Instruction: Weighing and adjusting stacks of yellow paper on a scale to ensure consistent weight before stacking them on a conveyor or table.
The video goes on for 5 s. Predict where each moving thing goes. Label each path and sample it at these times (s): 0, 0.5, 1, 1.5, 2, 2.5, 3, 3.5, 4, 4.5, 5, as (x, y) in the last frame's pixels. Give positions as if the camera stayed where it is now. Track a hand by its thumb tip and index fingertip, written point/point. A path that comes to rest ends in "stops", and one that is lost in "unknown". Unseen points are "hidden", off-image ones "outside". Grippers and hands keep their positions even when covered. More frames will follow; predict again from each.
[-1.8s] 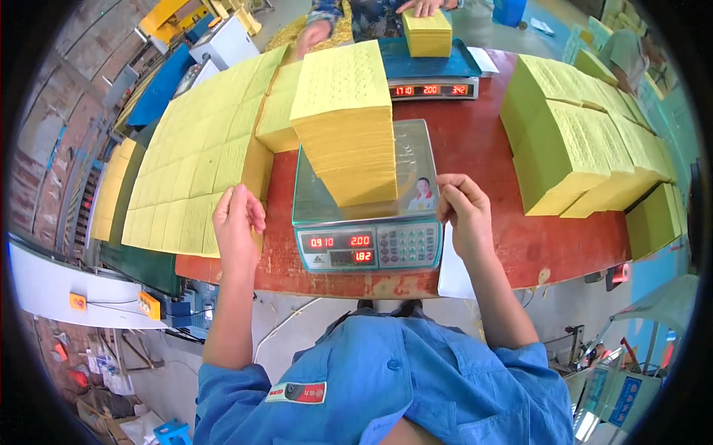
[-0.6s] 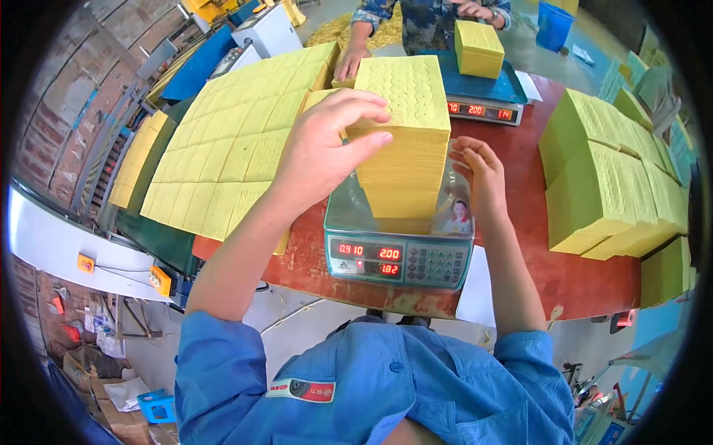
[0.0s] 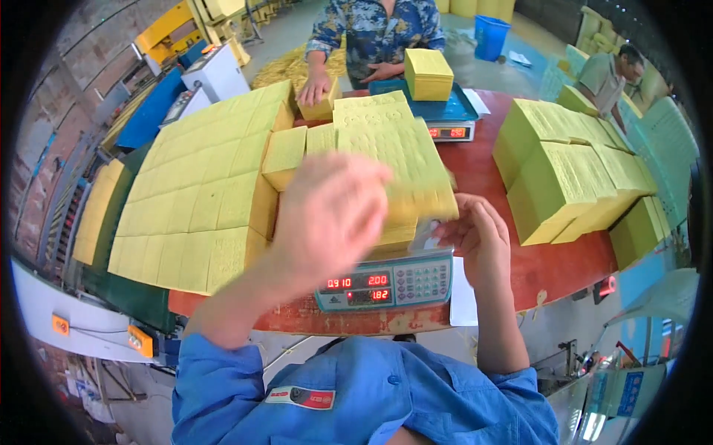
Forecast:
thin bunch of yellow sheets: (410, 172) (338, 272) (331, 135) hidden hidden hidden hidden hidden hidden hidden hidden
left hand: (372, 204)/(370, 202) (297, 272)/(307, 265) (309, 129)/(308, 133) (236, 164)/(234, 164) (353, 203)/(355, 175) (381, 169)/(388, 150) (375, 167)/(380, 149) (381, 168)/(383, 138) (356, 171)/(352, 135) (288, 122)/(306, 122) (303, 112)/(322, 117)
right hand: (474, 207)/(457, 197) (361, 288)/(361, 267) (377, 295)/(376, 272) (443, 284)/(435, 271) (464, 278)/(458, 269) (469, 279)/(462, 272) (462, 266)/(454, 259) (445, 129)/(426, 117) (420, 121)/(411, 109) (429, 115)/(414, 104) (426, 120)/(415, 113)

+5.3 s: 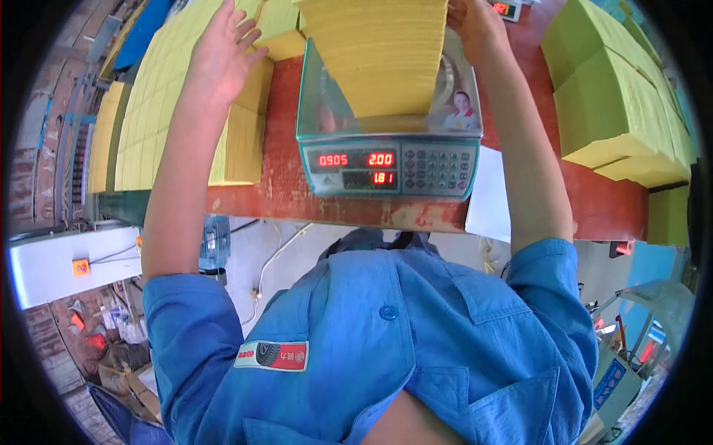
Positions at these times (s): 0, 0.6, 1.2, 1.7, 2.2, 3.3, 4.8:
tall stack of yellow paper: (379, 53) (374, 30) (345, 61) (360, 81) (587, 206) (655, 211) (660, 213)
left hand: (227, 4)/(245, 17) outside (307, 13)/(326, 28) (299, 26)/(326, 33) (612, 215)/(599, 203) (647, 232)/(672, 237) (257, 233)/(248, 220)
right hand: outside outside/(408, 14) (458, 131)/(442, 120) (419, 151)/(390, 143) (598, 256)/(588, 237) (619, 241)/(613, 235) (357, 264)/(348, 263)

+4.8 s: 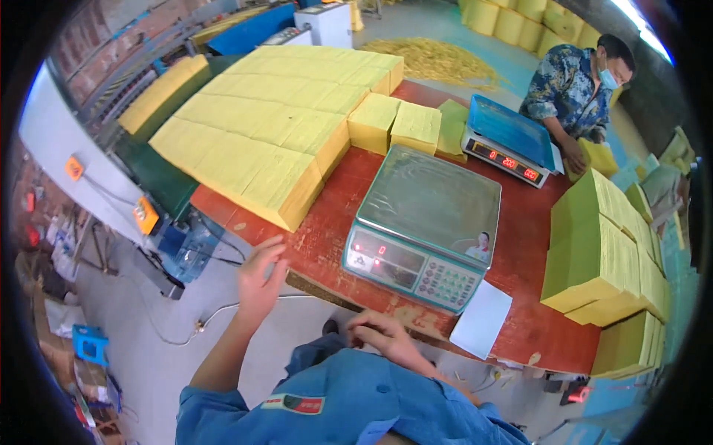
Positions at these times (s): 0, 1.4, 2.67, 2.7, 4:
short stack of yellow paper: (416, 129) (416, 129) (429, 136) stops
digital scale with steel pan: (423, 226) (441, 231) (450, 230) stops
white paper sheets: (481, 319) (478, 336) hidden hidden hidden
left hand: (284, 266)/(283, 251) (385, 200)/(391, 204) (420, 153)/(409, 140) (422, 153)/(411, 140) (363, 135)/(363, 148)
right hand: (358, 330)/(350, 327) (489, 330)/(506, 306) (425, 119)/(431, 112) (427, 120)/(433, 112) (369, 121)/(378, 119)

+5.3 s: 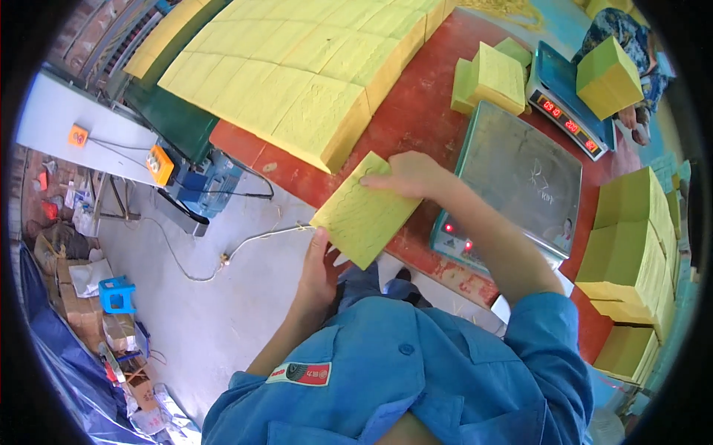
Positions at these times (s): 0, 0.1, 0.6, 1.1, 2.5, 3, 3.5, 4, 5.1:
short stack of yellow paper: (365, 210) (359, 223) (365, 225) (395, 187) (381, 172) (465, 207) (507, 143) (537, 177) (540, 217)
short stack of yellow paper: (497, 80) (497, 80) (497, 80) (497, 80) (497, 80) (497, 80) (497, 80) (497, 80) (505, 96)
left hand: (321, 230)/(336, 224) (320, 232)/(332, 224) (333, 235)/(315, 204) (345, 197)/(333, 157) (354, 165)/(371, 150) (426, 162)/(468, 181) (489, 138)/(500, 119) (545, 186)/(553, 168) (471, 64)/(485, 79)
right hand: (363, 186)/(398, 183) (360, 199)/(396, 191) (395, 262)/(405, 233) (435, 222)/(434, 200) (424, 220)/(433, 189) (504, 292)/(529, 268) (547, 197)/(526, 168) (563, 227)/(552, 211) (521, 79)/(535, 107)

